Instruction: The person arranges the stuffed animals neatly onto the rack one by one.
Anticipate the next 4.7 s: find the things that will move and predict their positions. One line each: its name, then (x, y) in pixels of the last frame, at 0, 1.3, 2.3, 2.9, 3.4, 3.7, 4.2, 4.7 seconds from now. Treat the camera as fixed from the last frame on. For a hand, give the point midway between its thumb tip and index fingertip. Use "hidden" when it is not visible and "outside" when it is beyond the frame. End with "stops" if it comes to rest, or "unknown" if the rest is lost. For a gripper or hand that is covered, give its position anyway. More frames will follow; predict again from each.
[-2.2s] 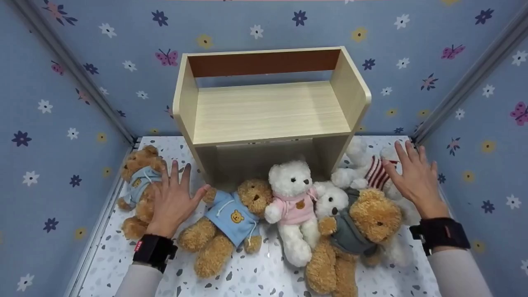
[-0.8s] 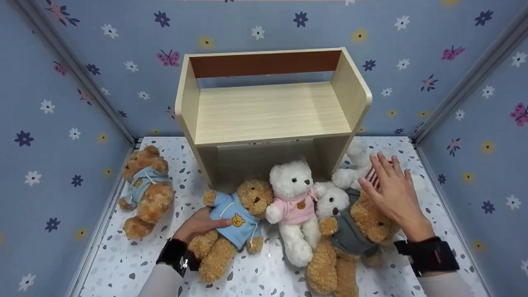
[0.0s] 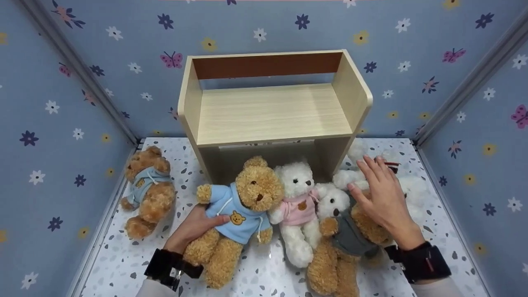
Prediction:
large tan teddy bear in blue hoodie: (235, 215) (264, 200) (264, 173) (242, 93) (235, 80) stops
left hand: (220, 207) (252, 199) (240, 170) (219, 98) (209, 86) (206, 86) (207, 88) (232, 111)
right hand: (348, 169) (281, 191) (289, 167) (313, 167) (317, 169) (318, 169) stops

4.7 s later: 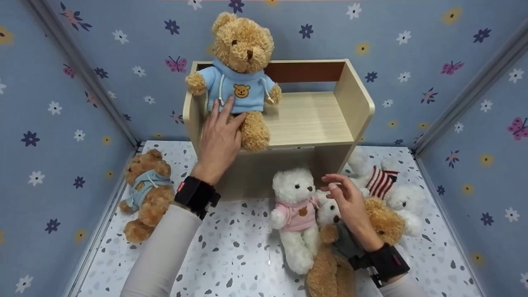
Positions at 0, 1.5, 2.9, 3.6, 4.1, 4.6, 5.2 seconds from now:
white teddy bear in pink hoodie: (297, 215) (297, 215) (291, 214) (286, 210) (289, 208) (293, 204) (299, 193)
left hand: (236, 117) (253, 184) (269, 198) (264, 192) (268, 188) (272, 185) (267, 177)
right hand: (322, 177) (326, 177) (327, 178) (318, 182) (305, 192) (303, 191) (312, 178)

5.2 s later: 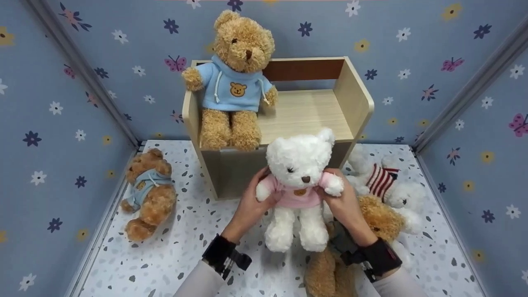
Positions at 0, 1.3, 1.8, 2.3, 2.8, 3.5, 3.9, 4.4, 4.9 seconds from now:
white teddy bear in pink hoodie: (299, 191) (291, 96) (282, 91) stops
left hand: (267, 176) (247, 190) (249, 192) (245, 193) (241, 196) (240, 198) (242, 198) (247, 200) (285, 213)
right hand: (311, 176) (305, 87) (298, 79) (318, 85) (334, 130) (343, 180) (354, 194) (351, 197) (331, 195)

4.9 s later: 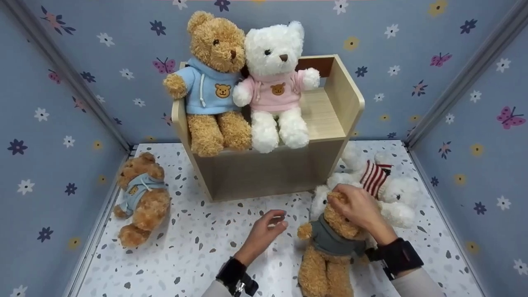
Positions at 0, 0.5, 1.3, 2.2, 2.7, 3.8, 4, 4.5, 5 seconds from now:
tan teddy bear in dark green sweater: (333, 239) (332, 238) (296, 233) (289, 232) (292, 230) (337, 162) (344, 126) (335, 87) (326, 77)
left hand: (280, 213) (309, 222) (267, 217) (260, 218) (264, 215) (262, 200) (258, 200) (254, 202) (254, 203)
right hand: (325, 194) (320, 193) (327, 194) (297, 216) (297, 214) (358, 147) (368, 116) (349, 78) (344, 67)

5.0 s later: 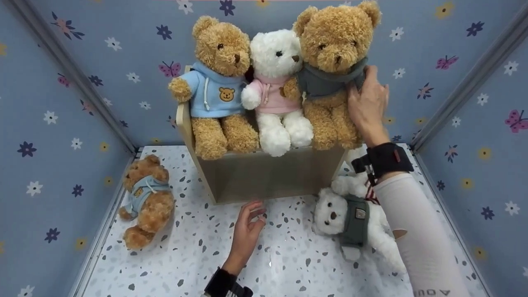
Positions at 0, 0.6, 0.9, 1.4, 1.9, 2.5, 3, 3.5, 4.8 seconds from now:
small brown teddy bear in blue hoodie: (148, 198) (148, 198) (148, 198) (148, 198) (148, 198) (148, 198) (148, 198) (145, 199) (204, 213)
left hand: (258, 206) (258, 208) (259, 209) (256, 211) (226, 206) (167, 190) (154, 200) (155, 207) (209, 220)
right hand: (348, 71) (339, 79) (318, 116) (312, 109) (321, 125) (351, 156) (353, 172) (348, 184) (274, 200)

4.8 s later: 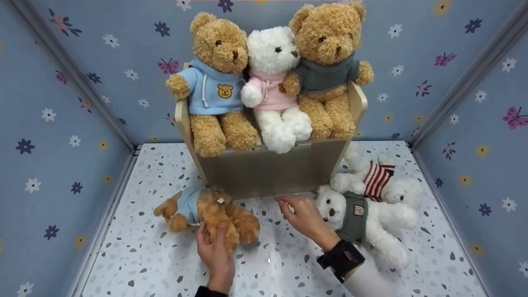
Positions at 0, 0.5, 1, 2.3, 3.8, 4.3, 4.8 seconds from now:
small brown teddy bear in blue hoodie: (203, 210) (241, 214) (255, 211) (272, 213) (246, 176) (242, 176) (240, 175)
left hand: (208, 217) (251, 228) (267, 228) (245, 211) (221, 169) (221, 171) unknown
right hand: (272, 197) (253, 198) (254, 202) (276, 198) (283, 198) (263, 208) (275, 209)

